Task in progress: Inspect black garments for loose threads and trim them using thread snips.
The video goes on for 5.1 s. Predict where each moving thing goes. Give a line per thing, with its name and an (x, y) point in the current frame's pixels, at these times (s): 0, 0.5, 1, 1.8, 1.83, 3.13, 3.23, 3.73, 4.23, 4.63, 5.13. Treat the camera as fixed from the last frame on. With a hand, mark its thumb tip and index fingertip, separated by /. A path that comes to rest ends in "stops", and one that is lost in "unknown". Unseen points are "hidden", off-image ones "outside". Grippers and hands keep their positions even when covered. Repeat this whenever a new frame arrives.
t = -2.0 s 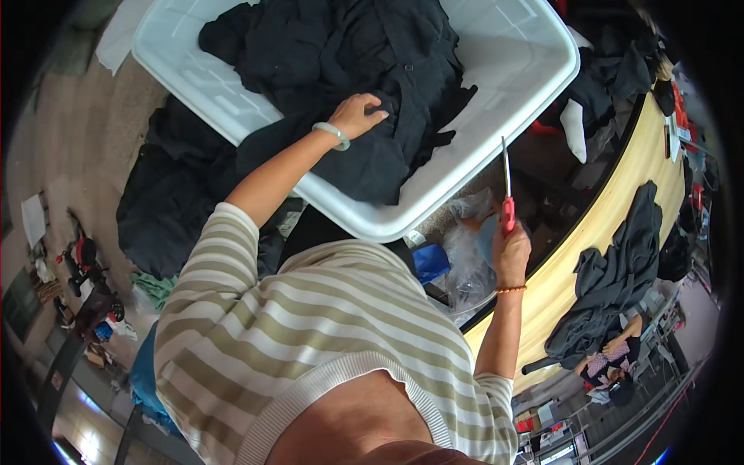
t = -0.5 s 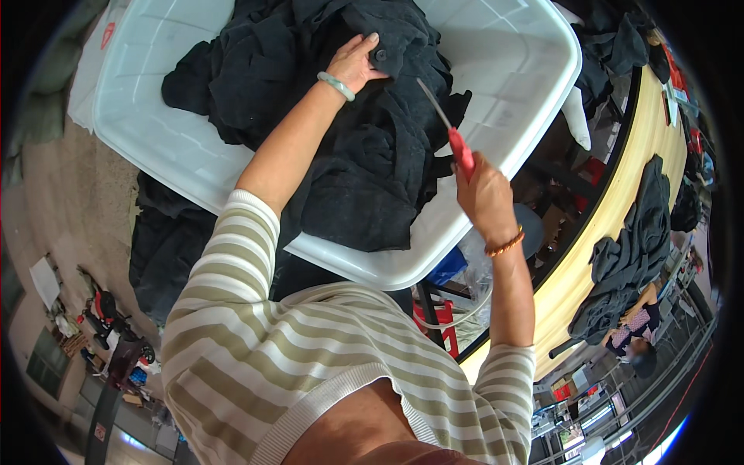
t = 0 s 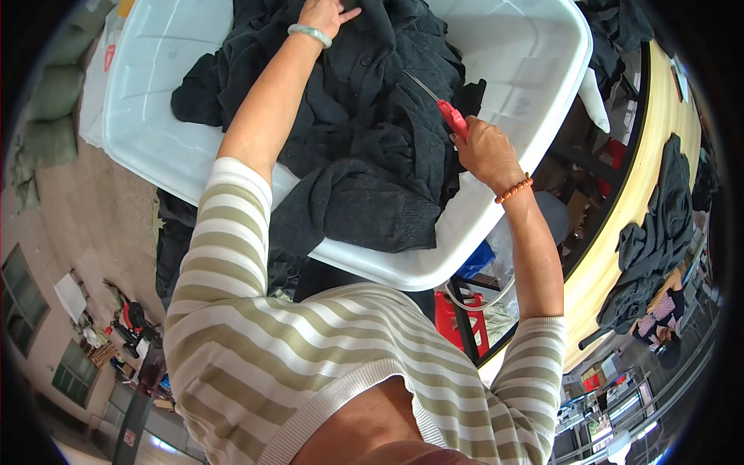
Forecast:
red air blow gun with metal nozzle: (453, 119) (436, 122) (441, 142) hidden hidden (629, 194) (608, 192) (552, 205) (485, 249) (484, 240) (491, 266)
black buttoned cardigan: (370, 134) (376, 138) (382, 152) (412, 123) (421, 122) (460, 196) (460, 196) (382, 171) (379, 181) (367, 181) (386, 170)
left hand: outside (370, 86)/(348, 73) (385, 111)/(380, 107) (447, 163)/(464, 149) (453, 200)/(475, 186) (542, 268)/(552, 250) (512, 247)/(515, 226) (359, 129)/(353, 123) (390, 190)/(392, 141) (380, 239)/(388, 218) (408, 115)/(402, 99)
right hand: (457, 137)/(468, 134) (440, 137)/(453, 136) (441, 159)/(454, 155) (457, 203)/(463, 193) (451, 207)/(454, 196) (625, 206)/(626, 207) (600, 201)/(602, 201) (547, 215)/(550, 204) (482, 261)/(489, 245) (481, 251)/(489, 242) (481, 262)/(489, 253)

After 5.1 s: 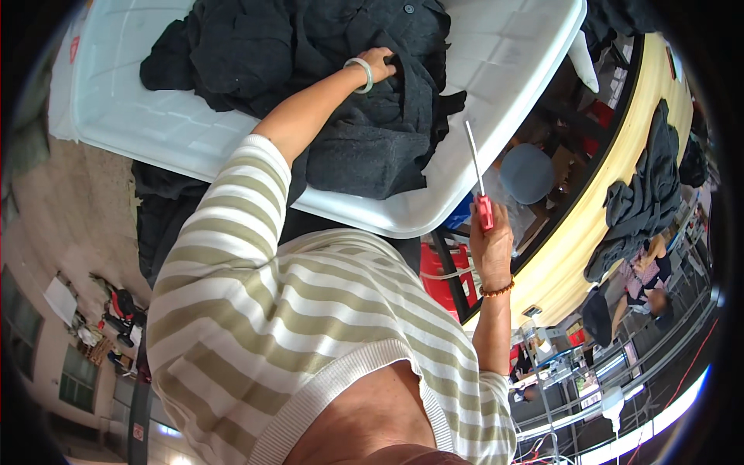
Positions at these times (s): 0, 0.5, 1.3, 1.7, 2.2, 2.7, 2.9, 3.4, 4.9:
red air blow gun with metal nozzle: (485, 212) (474, 139) (591, 281) (604, 283) (596, 265) (564, 254) (522, 229) (520, 245) (531, 267)
black buttoned cardigan: (372, 116) (499, 284) (525, 258) (507, 230) (525, 230) (523, 274) (489, 190) (454, 167) (502, 184)
left hand: (393, 63)/(385, 48) (466, 229)/(460, 217) (456, 190)/(464, 141) (424, 76)/(401, 47) (451, 130)/(431, 108) (506, 135)/(493, 106) (469, 126)/(439, 82) (482, 165)/(483, 132) (458, 182)/(483, 178)
right hand: (475, 207)/(482, 199) (444, 179)/(458, 140) (556, 292)/(570, 275) (574, 290)/(581, 277) (579, 273)/(572, 266) (546, 264)/(541, 266) (507, 238)/(509, 242) (522, 254)/(531, 245) (520, 268)/(531, 259)

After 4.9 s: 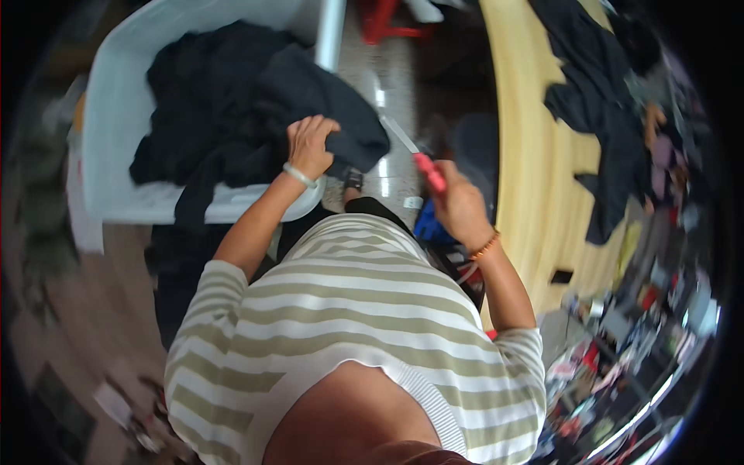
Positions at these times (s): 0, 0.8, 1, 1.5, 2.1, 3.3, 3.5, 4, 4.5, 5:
red air blow gun with metal nozzle: (429, 172) (242, 21) (247, 30) (259, 66) stops
black buttoned cardigan: (296, 110) (196, 195) (194, 209) (189, 208) (103, 179) (192, 212) (183, 221) (163, 232) (175, 217) (173, 232)
left hand: (320, 148)/(332, 131) (141, 352)/(131, 336) (149, 334)/(138, 326) (136, 304)/(138, 300) (41, 277)/(40, 271) (187, 257)/(182, 255) (184, 274)/(179, 272) (166, 296)/(168, 291) (170, 300)/(171, 298) (169, 296)/(168, 291)
right hand: (433, 188)/(435, 169) (262, 27)/(269, 15) (265, 35)/(271, 23) (203, 157)/(195, 150) (105, 181)/(81, 179) (228, 172)/(222, 170) (209, 164)/(206, 163) (179, 180)/(180, 175) (165, 162)/(171, 158) (166, 221)/(160, 221)

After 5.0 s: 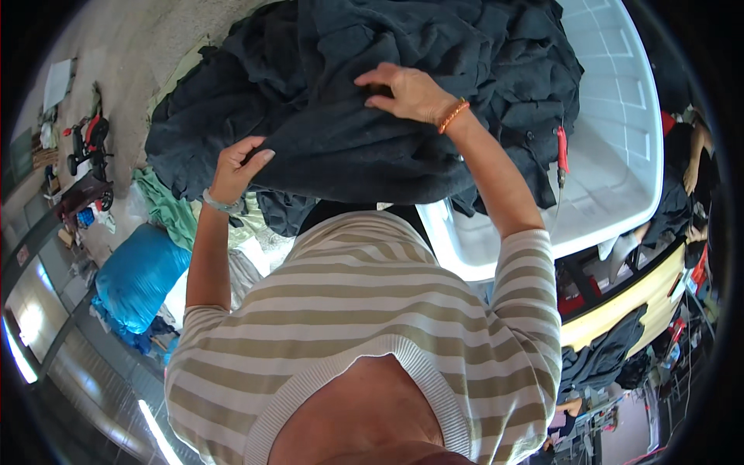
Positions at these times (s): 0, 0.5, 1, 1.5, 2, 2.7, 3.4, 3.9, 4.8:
black buttoned cardigan: (366, 122) (354, 109) (372, 98) (366, 103) (398, 108) (421, 99) (406, 117) (407, 129) (402, 128)
left hand: (269, 155)/(272, 146) (282, 172)/(285, 167) (301, 30)/(294, 15) (323, 8)/(318, 7) (401, 103)/(399, 99) (388, 106)/(390, 106) (360, 128)/(360, 124) (368, 118)/(371, 115) (382, 141)/(380, 132)
right hand: (374, 102)/(364, 85) (385, 126)/(380, 117) (388, 107)/(384, 99) (416, 128)/(417, 121) (410, 142)/(410, 134) (395, 125)/(402, 113) (415, 131)/(417, 125) (472, 127)/(475, 121) (414, 126)/(411, 117)

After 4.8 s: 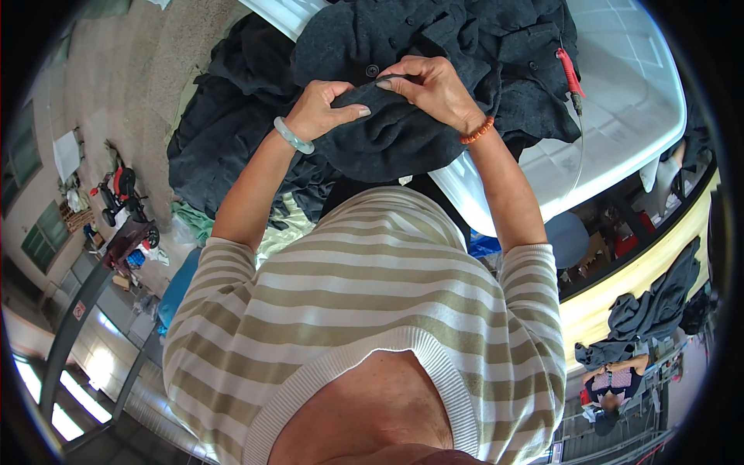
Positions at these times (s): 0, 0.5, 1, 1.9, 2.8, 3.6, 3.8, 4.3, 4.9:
black buttoned cardigan: (378, 93) (377, 88) (389, 70) (390, 68) (383, 75) (397, 68) (396, 69) (397, 64) (394, 70)
left hand: (364, 112)/(360, 104) (330, 143)/(327, 141) (368, 72)/(371, 59) (325, 97)/(331, 88) (303, 78)/(308, 71) (372, 51)/(370, 50) (373, 49)/(372, 48) (363, 68)/(371, 55) (352, 71)/(355, 67)
right hand: (386, 87)/(381, 79) (412, 108)/(412, 101) (387, 92)/(382, 80) (342, 100)/(344, 88) (391, 77)/(393, 71) (386, 64)/(387, 55) (384, 64)/(387, 51) (376, 70)/(380, 64) (372, 91)/(375, 82)

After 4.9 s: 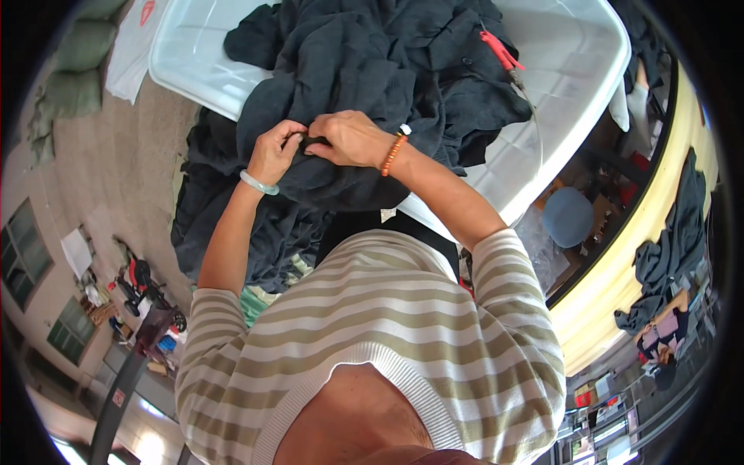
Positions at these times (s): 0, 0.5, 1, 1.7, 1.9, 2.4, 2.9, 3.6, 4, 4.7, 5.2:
black buttoned cardigan: (331, 122) (331, 110) (342, 105) (349, 112) (337, 114) (336, 112) (335, 118) (330, 128) (336, 121) (320, 135) (325, 137)
left hand: (296, 136)/(297, 131) (322, 100)/(325, 93) (327, 99)/(329, 98) (335, 99)/(338, 93) (334, 102)/(337, 95) (338, 114)/(340, 107) (342, 115)/(340, 112) (379, 103)/(377, 100) (393, 105)/(397, 105) (394, 126)/(396, 123) (402, 146)/(394, 120)
right hand: (316, 149)/(318, 140) (352, 126)/(355, 123) (348, 115)/(344, 110) (351, 108)/(351, 101) (349, 110)/(352, 102) (354, 122)/(353, 112) (356, 126)/(358, 122) (405, 130)/(403, 125) (406, 116)/(406, 107) (415, 137)/(407, 125) (422, 126)/(426, 133)

